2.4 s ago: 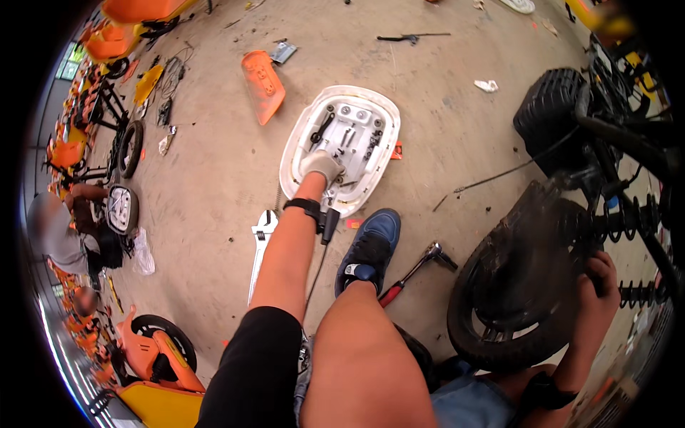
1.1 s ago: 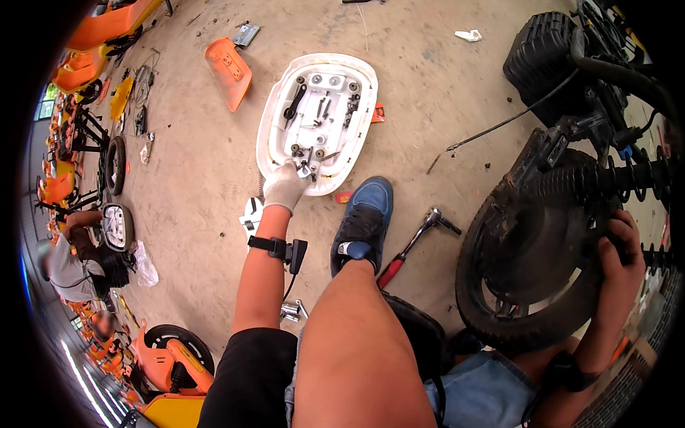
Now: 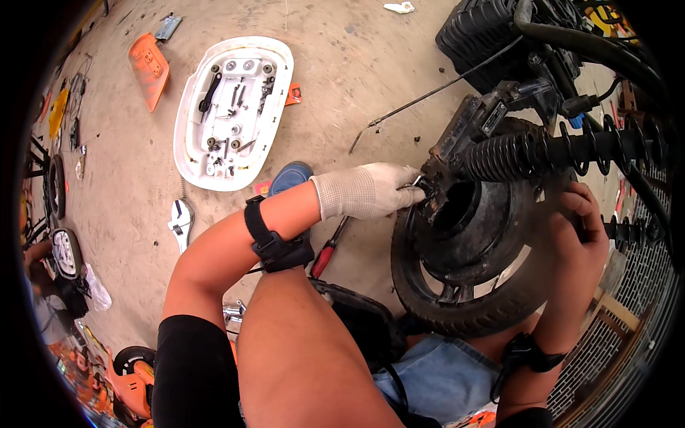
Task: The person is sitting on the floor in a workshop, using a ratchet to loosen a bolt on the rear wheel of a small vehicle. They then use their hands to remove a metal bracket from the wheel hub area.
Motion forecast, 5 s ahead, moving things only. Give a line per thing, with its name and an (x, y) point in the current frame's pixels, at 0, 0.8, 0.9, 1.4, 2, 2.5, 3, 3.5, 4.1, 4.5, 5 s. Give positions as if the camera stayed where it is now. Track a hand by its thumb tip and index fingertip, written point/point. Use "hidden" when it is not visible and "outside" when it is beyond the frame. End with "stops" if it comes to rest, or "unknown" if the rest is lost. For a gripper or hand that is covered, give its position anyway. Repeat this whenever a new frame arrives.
left hand: (418, 199)/(418, 181) (404, 210)/(400, 201) (408, 200)/(403, 189) (419, 191)/(407, 172) (425, 183)/(421, 176) (423, 182)/(417, 179) (428, 192)/(422, 176) (420, 177)/(421, 169) (417, 193)/(425, 169) (416, 197)/(421, 168) (422, 196)/(416, 172)

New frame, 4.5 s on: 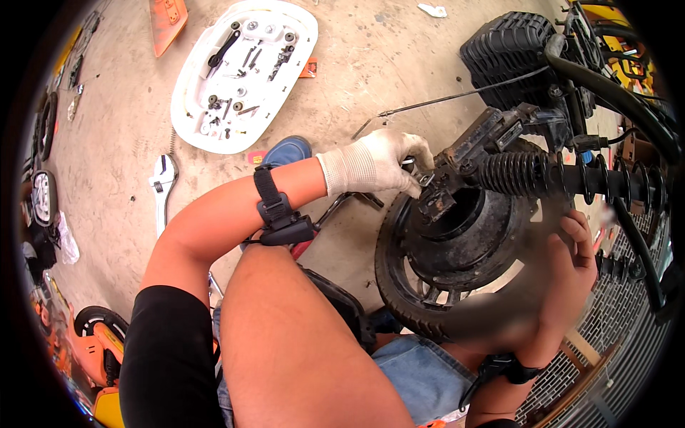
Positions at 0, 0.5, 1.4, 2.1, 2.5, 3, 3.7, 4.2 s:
U-shaped silver metal bracket: (425, 181) (428, 185) (433, 191) stops
left hand: (414, 194)/(425, 166) (423, 194)/(419, 169) (440, 170)/(409, 193) (440, 175)/(418, 182) (435, 191)/(412, 182) (452, 180)/(417, 184) (452, 172)/(414, 189) (453, 178)/(418, 201)

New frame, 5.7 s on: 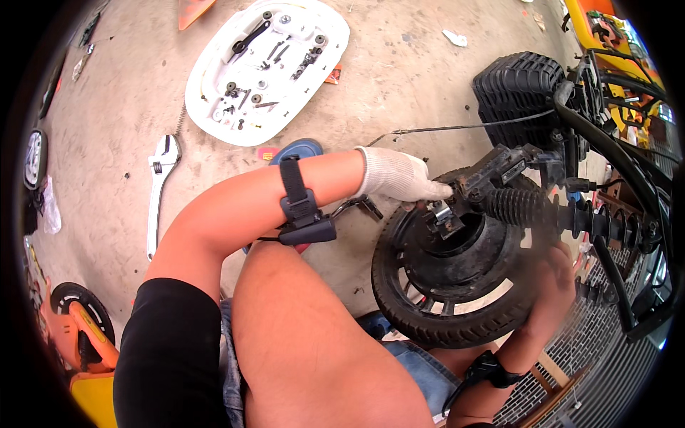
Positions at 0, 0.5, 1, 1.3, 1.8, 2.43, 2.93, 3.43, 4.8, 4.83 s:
flat slotted metal plate: hidden hidden hidden hidden hidden (408, 181) (408, 179) (416, 185) (447, 185) (447, 185)
left hand: (450, 205)/(412, 206) (448, 217)/(427, 198) (450, 210)/(429, 198) (441, 169)/(413, 185) (461, 192)/(418, 220) (437, 157)/(435, 178) (424, 161)/(430, 178) (429, 162)/(420, 174) (444, 193)/(450, 172) (445, 193)/(450, 170)

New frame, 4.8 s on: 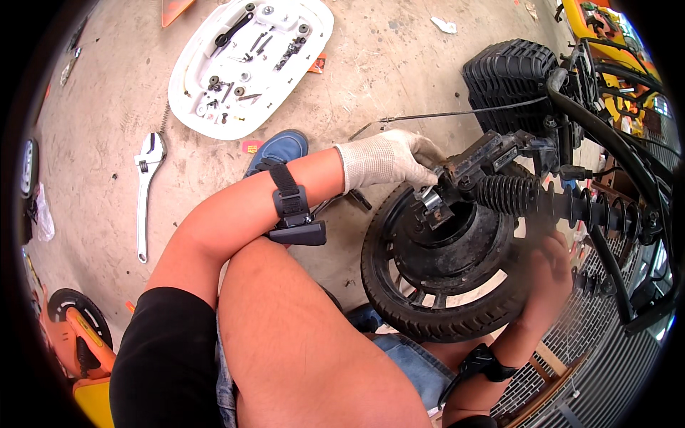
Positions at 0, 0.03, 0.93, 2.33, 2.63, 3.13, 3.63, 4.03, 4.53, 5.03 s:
flat slotted metal plate: (436, 173) (436, 173) (430, 173) (437, 175) (437, 176) (437, 174) (430, 176) (423, 165) (416, 177) (414, 194)
left hand: (433, 182)/(439, 159) (433, 181)/(439, 158) (422, 191)/(419, 174) (431, 177)/(424, 181) (432, 178)/(422, 182) (434, 188)/(425, 168) (434, 187)/(426, 175) (433, 165)/(429, 153) (418, 170)/(406, 175) (424, 189)/(404, 199)

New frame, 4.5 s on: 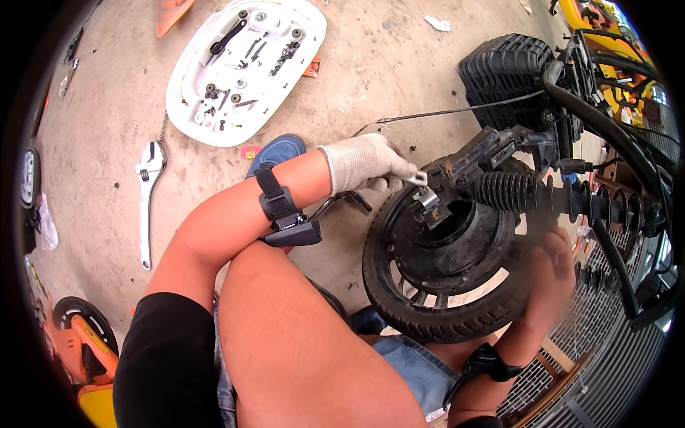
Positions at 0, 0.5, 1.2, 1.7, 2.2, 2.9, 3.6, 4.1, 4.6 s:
flat slotted metal plate: (415, 178) (413, 195) (409, 199) (414, 193) (415, 191) (414, 192) (411, 191) (401, 158) hidden
left hand: (417, 171)/(405, 176) (423, 189)/(404, 201) (416, 200)/(428, 185) (415, 202)/(429, 183) (417, 201)/(430, 184) (412, 207)/(423, 184) (401, 206)/(420, 176) (405, 166)/(403, 167) (411, 204)/(434, 190)

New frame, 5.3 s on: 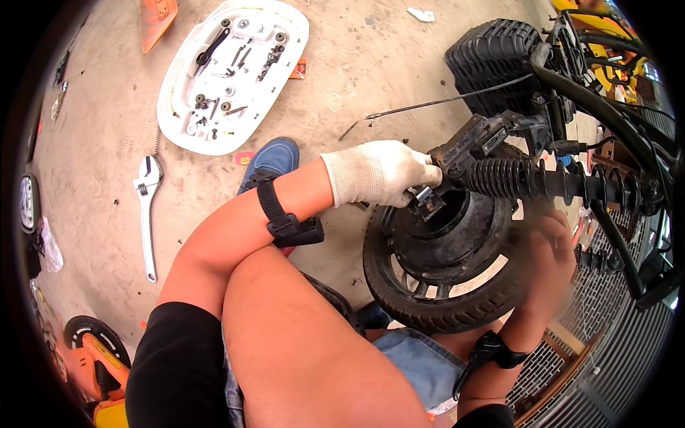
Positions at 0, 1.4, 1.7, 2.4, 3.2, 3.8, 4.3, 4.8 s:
U-shaped silver metal bracket: (422, 194) (414, 182) (413, 182) (408, 186) (408, 191) (412, 189) (410, 186) (416, 186)
left hand: (406, 196)/(429, 183) (411, 173)/(393, 199) (411, 172)/(397, 195) (410, 180)/(403, 180) (414, 177)/(399, 194) (418, 176)/(407, 185) (412, 177)/(408, 180) (422, 174)/(406, 185)

